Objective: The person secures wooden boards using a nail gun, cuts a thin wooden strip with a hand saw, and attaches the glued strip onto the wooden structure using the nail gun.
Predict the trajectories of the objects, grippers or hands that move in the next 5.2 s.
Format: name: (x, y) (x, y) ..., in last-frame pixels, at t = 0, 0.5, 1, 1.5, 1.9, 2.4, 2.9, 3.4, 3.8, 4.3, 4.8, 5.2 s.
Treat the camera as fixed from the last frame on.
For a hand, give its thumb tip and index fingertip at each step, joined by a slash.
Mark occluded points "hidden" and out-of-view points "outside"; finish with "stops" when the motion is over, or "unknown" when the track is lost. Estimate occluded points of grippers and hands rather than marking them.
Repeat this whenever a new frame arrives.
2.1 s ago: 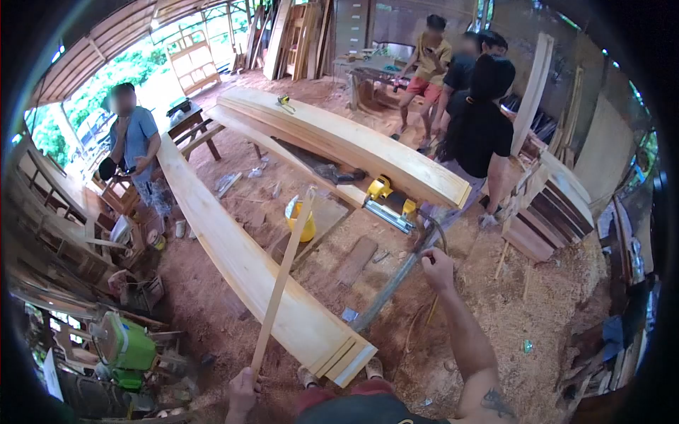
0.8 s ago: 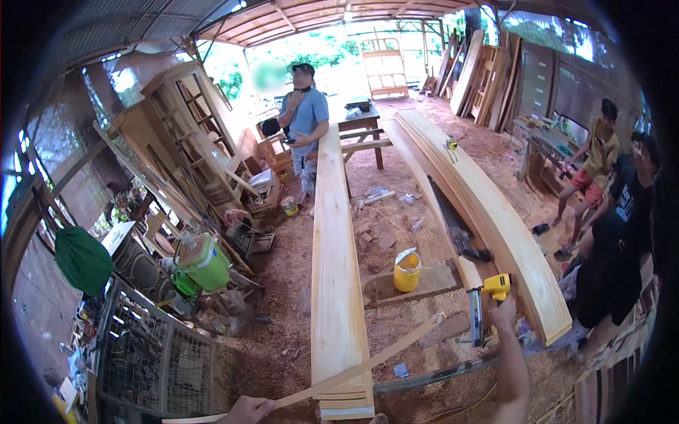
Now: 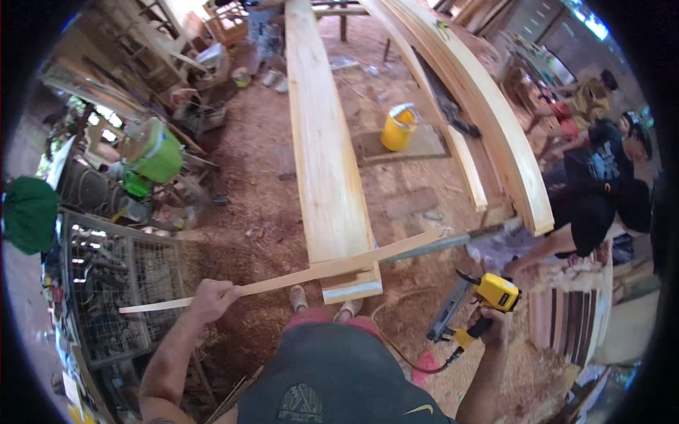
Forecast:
long thin wooden strip: (281, 281) (273, 301) (267, 311) (273, 307) (276, 306) (274, 302) stops
yellow pneumatic nail gun: (477, 307) (462, 325) (458, 325) (456, 324) (454, 326) (450, 326) (437, 324) (424, 313) (421, 307) (429, 296) (427, 273) (429, 269)
left hand: (240, 290)/(229, 298) (229, 305)/(217, 313) (228, 311)/(217, 320) (232, 309)/(219, 318) (234, 304)/(223, 314) (235, 300)/(221, 309) (234, 299)/(223, 310) (232, 300)/(219, 308) (232, 300)/(218, 309) (230, 299)/(214, 309) (239, 299)/(220, 308) (237, 299)/(220, 309)
right hand: (486, 309)/(480, 297) (467, 334)/(463, 318) (460, 335)/(457, 322) (454, 336)/(453, 327) (448, 338)/(450, 328) (441, 340)/(446, 330) (425, 335)/(432, 326) (409, 328)/(418, 314) (407, 321)/(415, 311) (419, 311)/(424, 300) (407, 282)/(416, 282) (412, 273)/(425, 271)

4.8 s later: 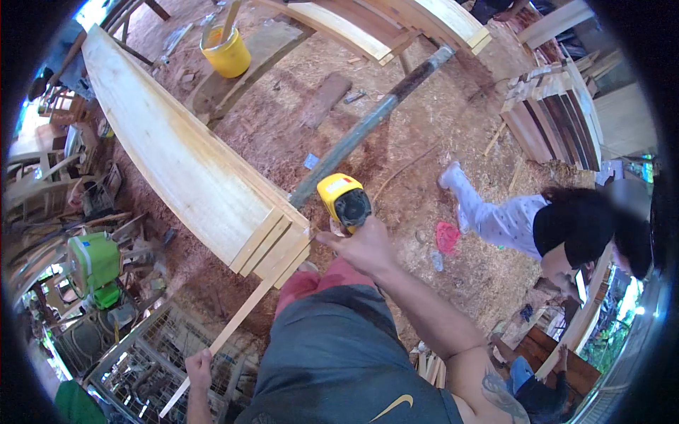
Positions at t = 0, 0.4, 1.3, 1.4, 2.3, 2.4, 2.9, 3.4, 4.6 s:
yellow pneumatic nail gun: (344, 207) (345, 198) (356, 213) (349, 210) (332, 200) (332, 200) (331, 200) (357, 211) (343, 265)
right hand: (323, 235)/(340, 221) (329, 214)/(345, 198) (344, 231)/(353, 215) (333, 229)/(349, 211) (316, 222)/(340, 197) (318, 222)/(337, 199) (315, 222)/(342, 198) (348, 224)/(354, 211) (342, 289)/(343, 274)

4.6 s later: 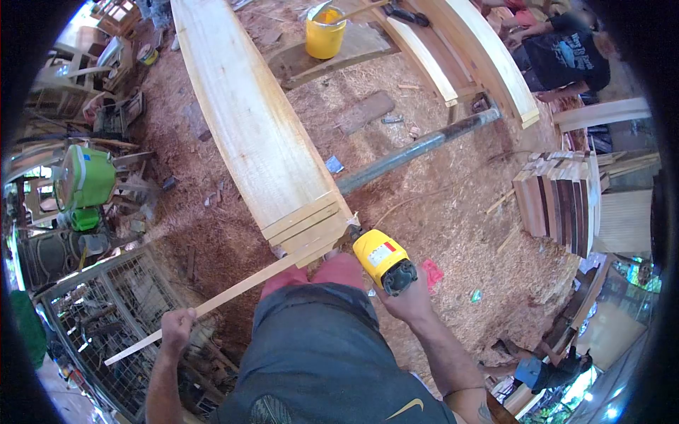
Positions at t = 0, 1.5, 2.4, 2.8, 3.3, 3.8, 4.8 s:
long thin wooden strip: (230, 294) (215, 299) (206, 299) (202, 301) (202, 302) (206, 302) (208, 303)
yellow pneumatic nail gun: (381, 261) (353, 285) (325, 295) (320, 297) (323, 299) (346, 288) (357, 279)
right hand: (373, 282)/(378, 269) (343, 305)/(349, 290) (321, 315)/(327, 300) (316, 318)/(320, 303) (317, 317)/(321, 304) (335, 309)/(341, 295) (346, 303)/(352, 287)

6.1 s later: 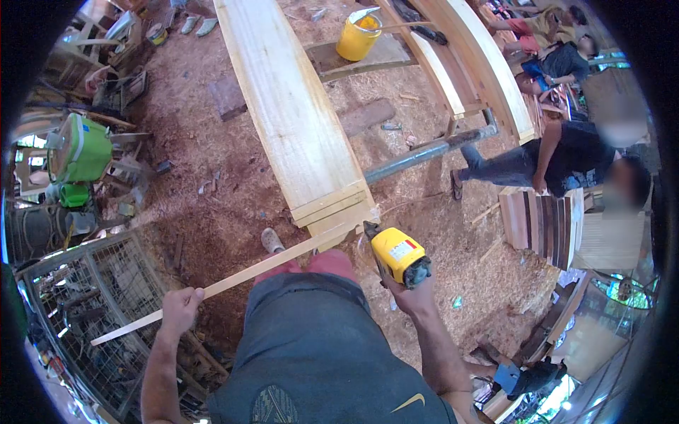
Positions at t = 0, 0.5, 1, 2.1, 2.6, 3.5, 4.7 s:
long thin wooden strip: (233, 280) (232, 283) (259, 286) stops
yellow pneumatic nail gun: (398, 258) (422, 260) (482, 148) (522, 130) (524, 132) (509, 103) (454, 88)
left hand: (201, 291)/(194, 306) (201, 287)/(196, 288) (245, 248)/(240, 251) (478, 158)/(474, 123) (477, 162)/(477, 116) (455, 177)/(449, 145) (388, 195)/(376, 184)
right hand: (382, 274)/(389, 258) (410, 266)/(420, 254) (480, 148)/(479, 145) (536, 132)/(527, 124) (537, 133)/(529, 125) (503, 101)/(499, 99) (454, 81)/(454, 87)

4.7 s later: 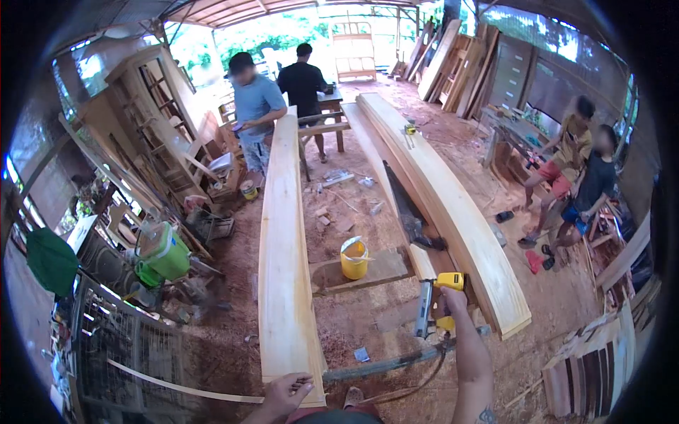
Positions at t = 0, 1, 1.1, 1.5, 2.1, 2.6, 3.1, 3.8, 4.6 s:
dark-bladed hand saw: (407, 212) (407, 212) (407, 212) (407, 212) (426, 211) (475, 238) (384, 358) (312, 404) hidden
left hand: (309, 385)/(308, 377) (278, 389)/(279, 386) (267, 397)/(266, 393) unknown
right hand: (442, 289)/(446, 293) (426, 260)/(433, 246) (419, 251)/(426, 237) unknown

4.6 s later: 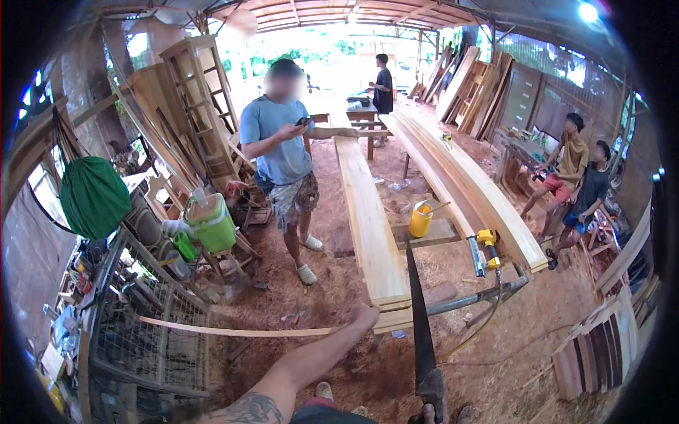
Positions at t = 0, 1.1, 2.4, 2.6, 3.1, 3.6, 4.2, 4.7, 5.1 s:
long thin wooden strip: (274, 333) (274, 333) (277, 333) (274, 334) (267, 334) (277, 334) (287, 333) stops
dark-bladed hand saw: hidden (452, 326) (415, 331) (406, 332) (404, 335) (409, 343) (416, 353) (390, 366) (388, 381)
left hand: (381, 306)/(367, 310) (381, 285)/(375, 291) (360, 327)/(353, 329) stops

